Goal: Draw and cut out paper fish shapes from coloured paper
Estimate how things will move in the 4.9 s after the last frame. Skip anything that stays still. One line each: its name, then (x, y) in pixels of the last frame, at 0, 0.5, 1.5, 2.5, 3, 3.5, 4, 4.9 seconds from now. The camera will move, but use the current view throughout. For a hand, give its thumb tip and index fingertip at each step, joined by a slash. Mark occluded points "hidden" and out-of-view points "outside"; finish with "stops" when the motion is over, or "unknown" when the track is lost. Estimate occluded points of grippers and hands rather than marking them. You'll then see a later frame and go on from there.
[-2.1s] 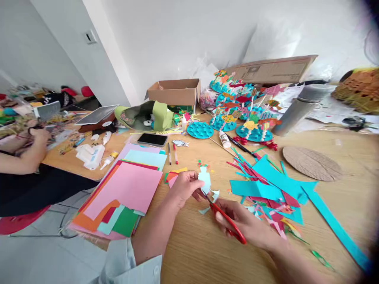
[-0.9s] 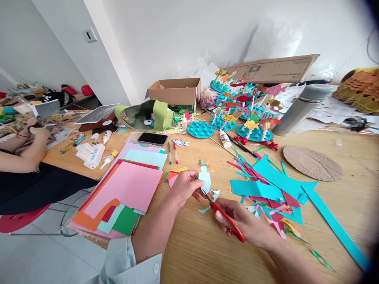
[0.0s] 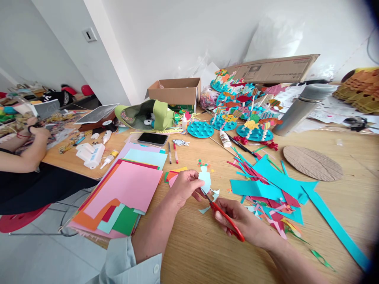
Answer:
light blue paper fish: (204, 180) (199, 172) (192, 165) (198, 169) (203, 176) (211, 186) (210, 188) (208, 209)
red-handled scissors: (223, 215) (222, 221) (254, 258) stops
light blue paper offcut: (211, 200) (211, 200) (206, 202) (244, 216) stops
left hand: (207, 183)/(205, 182) (202, 175)/(199, 175) (196, 168)/(192, 169) (202, 173)/(198, 173) (206, 179)/(202, 179) (214, 189)/(208, 189) (207, 187)/(205, 187) (200, 199)/(202, 204)
right hand: (209, 217)/(220, 220) (208, 223)/(221, 226) (205, 218)/(197, 202) (235, 242)/(231, 248) (267, 202)/(269, 210) (212, 178)/(212, 171) (216, 190)/(210, 181) (171, 155)/(172, 151)

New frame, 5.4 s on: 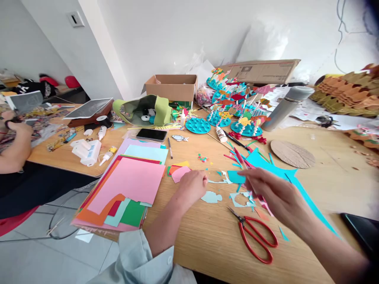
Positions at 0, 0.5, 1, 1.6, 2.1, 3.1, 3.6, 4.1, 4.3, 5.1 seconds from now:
light blue paper fish: (211, 197) (214, 197) (211, 197) (212, 201) (206, 202) (207, 204) (206, 205) (206, 205) (205, 203) (204, 202)
red pen: (240, 160) (269, 239) (270, 229) (247, 213) (247, 215) (227, 181) (225, 181) stops
left hand: (203, 181)/(208, 186) (213, 202)/(216, 203) (207, 214)/(211, 203) (205, 214)/(210, 204) (209, 219)/(212, 213) (208, 216)/(213, 209) (208, 217)/(213, 210) (208, 218)/(214, 209) (208, 217)/(213, 210) (207, 217)/(211, 213)
right hand: (248, 179)/(234, 172) (264, 255)/(253, 231) (261, 225)/(262, 225) (242, 217)/(239, 211) (237, 215)/(238, 212) (215, 186)/(219, 191) stops

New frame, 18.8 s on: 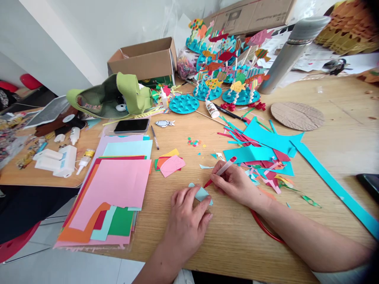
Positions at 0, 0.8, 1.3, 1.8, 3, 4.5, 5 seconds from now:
light blue paper fish: (201, 194) (201, 194) (201, 194) (201, 194) (201, 195) (200, 196) (196, 187)
red pen: (220, 172) (221, 171) (221, 173) (222, 172) (221, 173) (230, 208) (224, 201)
left hand: (208, 211)/(213, 200) (208, 212)/(213, 200) (208, 212)/(213, 199) (208, 212)/(213, 200) (208, 212)/(212, 199) (198, 217)/(196, 199) (200, 225)/(202, 213)
right hand: (210, 177)/(217, 180) (211, 177)/(218, 179) (213, 178)/(218, 181) (214, 178)/(218, 181) (213, 179)/(218, 181) (222, 203)/(210, 200) (224, 198)/(207, 192)

